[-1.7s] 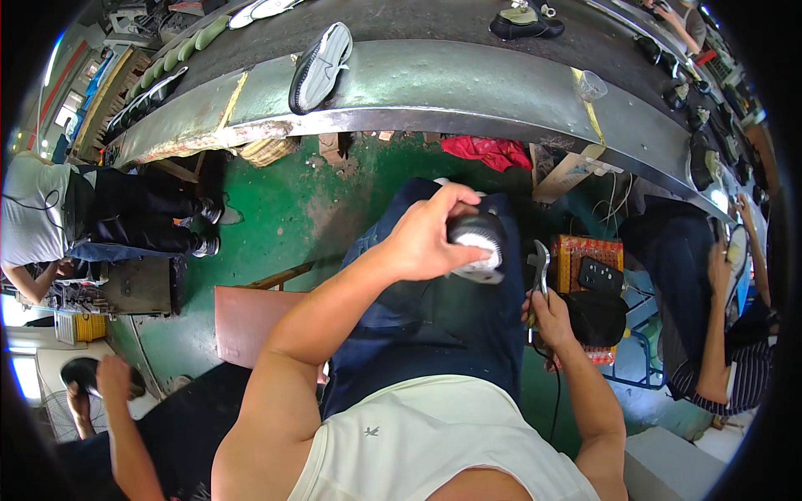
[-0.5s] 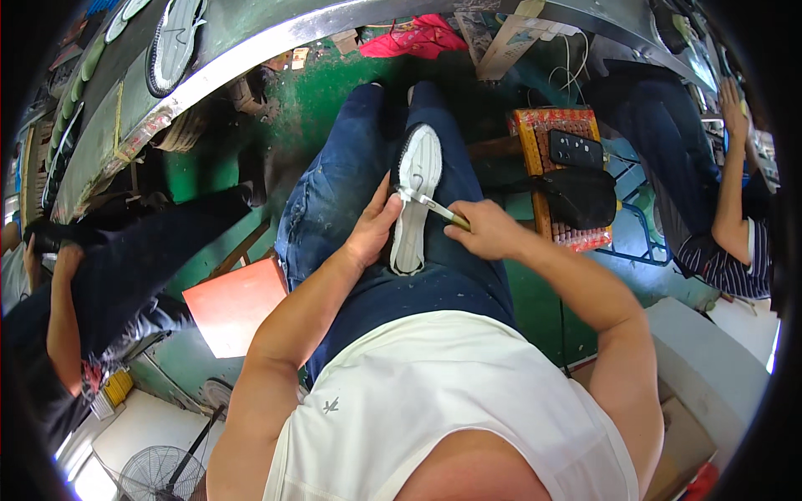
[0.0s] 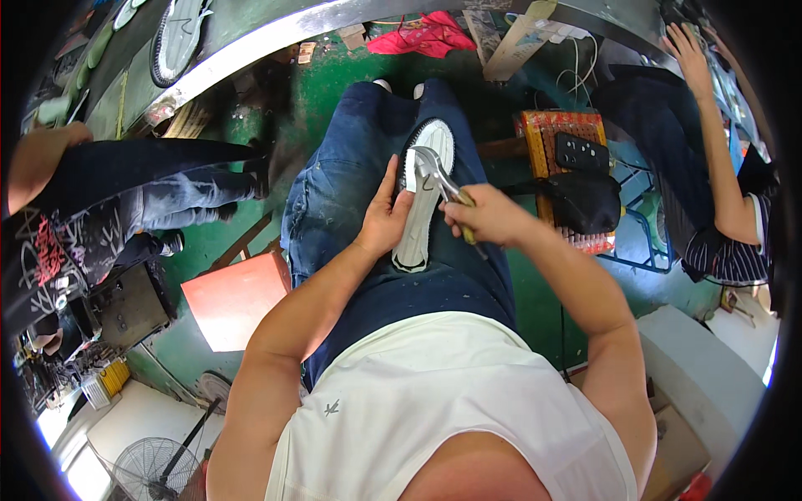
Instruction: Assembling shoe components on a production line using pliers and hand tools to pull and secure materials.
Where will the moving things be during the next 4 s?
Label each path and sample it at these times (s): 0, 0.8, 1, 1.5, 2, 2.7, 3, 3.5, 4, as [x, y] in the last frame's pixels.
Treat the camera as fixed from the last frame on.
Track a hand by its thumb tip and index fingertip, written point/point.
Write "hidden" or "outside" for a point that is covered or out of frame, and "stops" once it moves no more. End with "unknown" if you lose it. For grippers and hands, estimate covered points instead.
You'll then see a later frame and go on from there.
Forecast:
metal lasting pliers: [449, 190] [443, 156] [433, 169] [437, 240] [428, 237] [453, 219] [477, 204] [463, 189] [468, 165]
black shoe with white insole marked 2: [422, 194] [426, 200] [425, 199] [424, 199] [422, 201] [432, 198] [397, 188] outside outside
left hand: [410, 190]/[392, 155] [420, 203]/[429, 166] [417, 199]/[393, 159] [427, 196]/[426, 174] [424, 197]/[422, 178] [429, 239]/[402, 189] [381, 214]/[375, 182] outside outside
right hand: [444, 210]/[446, 217] [452, 171]/[468, 191] [447, 195]/[463, 205] [460, 256]/[467, 247] [453, 254]/[459, 242] [464, 247]/[467, 240] [478, 220]/[473, 229] [468, 199]/[466, 216] [478, 176]/[470, 192]

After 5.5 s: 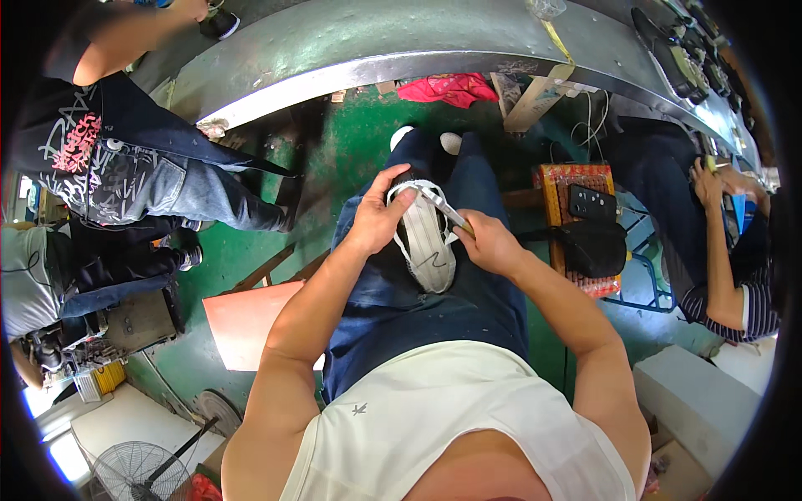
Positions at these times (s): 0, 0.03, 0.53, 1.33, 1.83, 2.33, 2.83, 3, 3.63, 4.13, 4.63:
metal lasting pliers: [449, 213] [451, 214] [497, 188] [491, 156] [496, 187] [461, 223] [467, 226] [472, 200] [473, 193] [461, 207] [511, 193]
black shoe with white insole marked 2: [424, 234] [424, 234] [432, 238] [444, 209] [452, 216] [455, 211] [449, 210] [452, 205] [451, 211] [449, 208] [433, 168]
left hand: [413, 193]/[409, 169] [413, 192]/[409, 167] [431, 248]/[418, 190] [425, 199]/[426, 186] [429, 230]/[453, 197] [428, 229]/[433, 201] [414, 195]/[419, 194] [425, 201]/[425, 182] [439, 223]/[452, 195] [432, 241]/[422, 196] [452, 133]/[437, 111]
right hand: [457, 235]/[458, 225] [457, 233]/[458, 221] [478, 222]/[477, 203] [466, 177]/[469, 175] [480, 224]/[477, 211] [490, 242]/[484, 221] [485, 252]/[481, 229] [492, 226]/[492, 205] [481, 210]/[491, 208] [475, 231]/[484, 236] [509, 207]/[500, 215]

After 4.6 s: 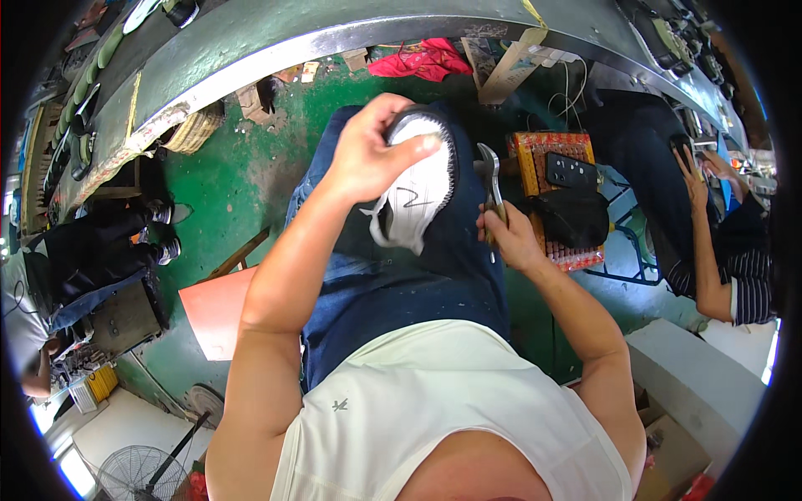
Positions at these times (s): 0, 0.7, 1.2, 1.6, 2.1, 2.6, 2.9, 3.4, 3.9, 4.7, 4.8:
metal lasting pliers: [493, 190] [446, 204] [457, 205] [457, 204] [456, 203] [434, 203] [442, 199] [476, 197] [444, 173] [438, 226] [442, 226]
black shoe with white insole marked 2: [414, 179] [423, 209] [432, 209] [426, 205] [424, 207] stops
left hand: [435, 145]/[418, 118] [404, 205]/[402, 204] [414, 214]/[415, 208] [414, 208]/[411, 182] [403, 170]/[416, 181] [389, 183]/[410, 191] [403, 177]/[403, 180] [423, 180]/[419, 184] [436, 189]/[423, 183] [429, 188]/[417, 186] [427, 185]/[415, 183]
right hand: [491, 207]/[481, 211] [456, 234]/[458, 233] [481, 233]/[492, 227] [477, 219]/[484, 208] [472, 229]/[479, 220] [443, 225]/[455, 222] [441, 222]/[452, 234] [474, 215]/[478, 234] [452, 187]/[467, 203] [465, 241]/[468, 229] [458, 240]/[463, 232]

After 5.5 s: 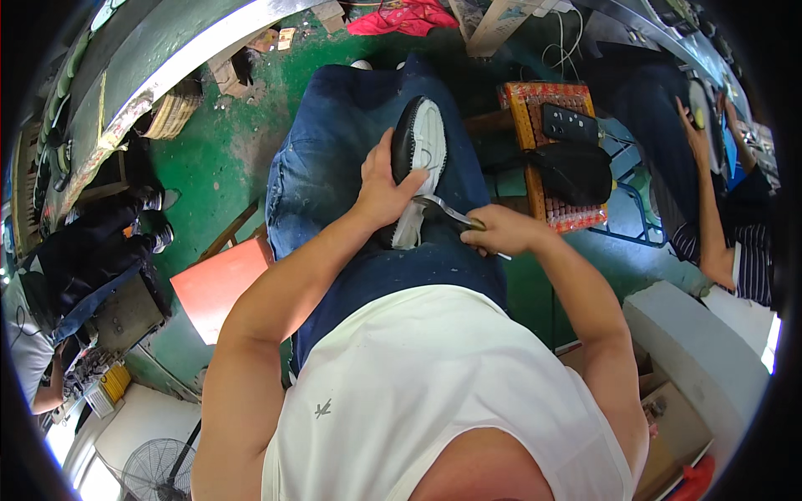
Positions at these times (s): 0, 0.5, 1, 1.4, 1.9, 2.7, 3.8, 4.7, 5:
metal lasting pliers: [454, 215] [427, 196] [450, 181] [514, 94] outside outside outside outside [361, 40]
black shoe with white insole marked 2: [417, 169] [414, 171] [403, 169] [378, 153] hidden hidden hidden hidden hidden
left hand: [419, 176]/[386, 131] [412, 212]/[373, 157] [401, 215]/[370, 161] [350, 188]/[350, 144] unknown
right hand: [465, 240]/[474, 239] [436, 214]/[456, 212] [448, 206]/[458, 210] [520, 113]/[510, 127] outside outside outside outside [371, 74]/[390, 72]

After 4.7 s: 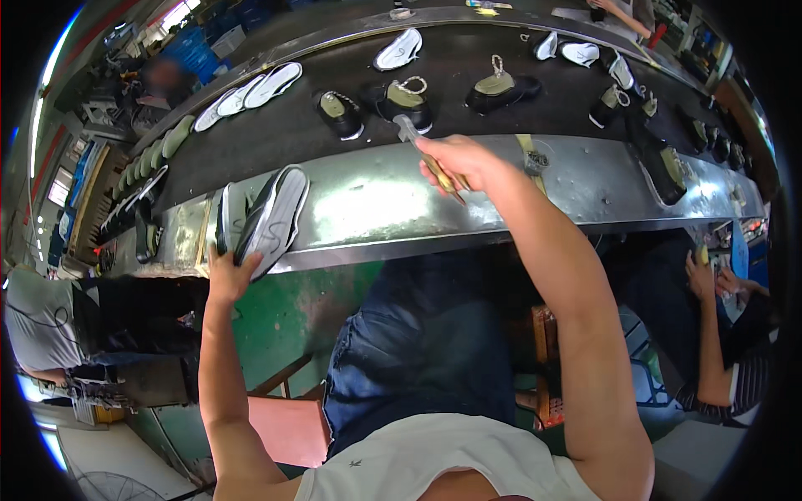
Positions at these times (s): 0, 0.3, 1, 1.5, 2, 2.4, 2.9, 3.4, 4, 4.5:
metal lasting pliers: [426, 153] [437, 298] [489, 377] [460, 379] [459, 375] [468, 374] [481, 356] [473, 399] [460, 388] [478, 364]
black shoe with white insole marked S: [274, 220] [278, 223] [432, 385] [435, 386] [429, 388] [435, 388] [446, 378] [452, 376] [447, 372] [446, 376]
left hand: [257, 259]/[233, 255] [301, 200]/[276, 196] [433, 365]/[430, 329] [430, 356]/[433, 331] [425, 360]/[427, 337] [433, 359]/[434, 337] [431, 382]/[434, 351] [433, 404]/[430, 360] [423, 368]/[423, 359] [441, 379]/[440, 352]
right hand: [414, 147]/[426, 170] [441, 329]/[453, 325] [484, 403]/[486, 395] [462, 395]/[455, 395] [470, 393]/[474, 385] [468, 403]/[473, 398] [464, 387]/[479, 374] [485, 414]/[485, 399] [478, 405]/[481, 393] [484, 381]/[494, 378]

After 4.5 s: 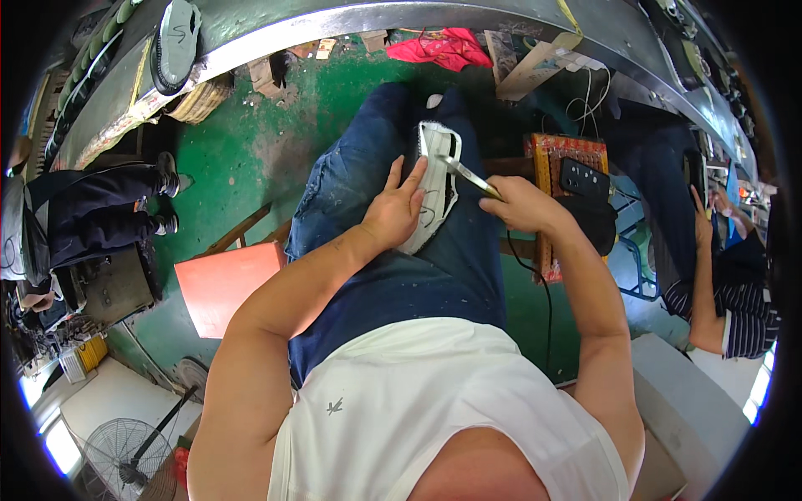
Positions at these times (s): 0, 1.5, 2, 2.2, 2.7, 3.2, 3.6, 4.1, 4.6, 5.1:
metal lasting pliers: [471, 177] [471, 211] [464, 210] [462, 214] [458, 202] [476, 167] [454, 177] [446, 241] [454, 246] [451, 226]
black shoe with white insole marked S: [430, 188] [435, 197] [436, 207] [444, 197] [433, 196] [440, 201] [435, 199] [436, 202] [441, 201] [440, 194]
left hand: [423, 193]/[423, 158] [423, 203]/[415, 202] [417, 193]/[432, 177] [437, 191]/[430, 165] [426, 189]/[414, 157] [431, 194]/[443, 169] [434, 197]/[414, 163] [442, 198]/[441, 182] [437, 214]/[430, 181] [429, 233]/[412, 183]
right hand: [479, 199]/[490, 199] [482, 245]/[481, 234] [477, 235]/[489, 229] [460, 238]/[466, 235] [453, 220]/[450, 222] [474, 186]/[478, 207] [462, 201]/[470, 206] [463, 262]/[472, 253] [465, 268]/[476, 265] [460, 241]/[473, 246]

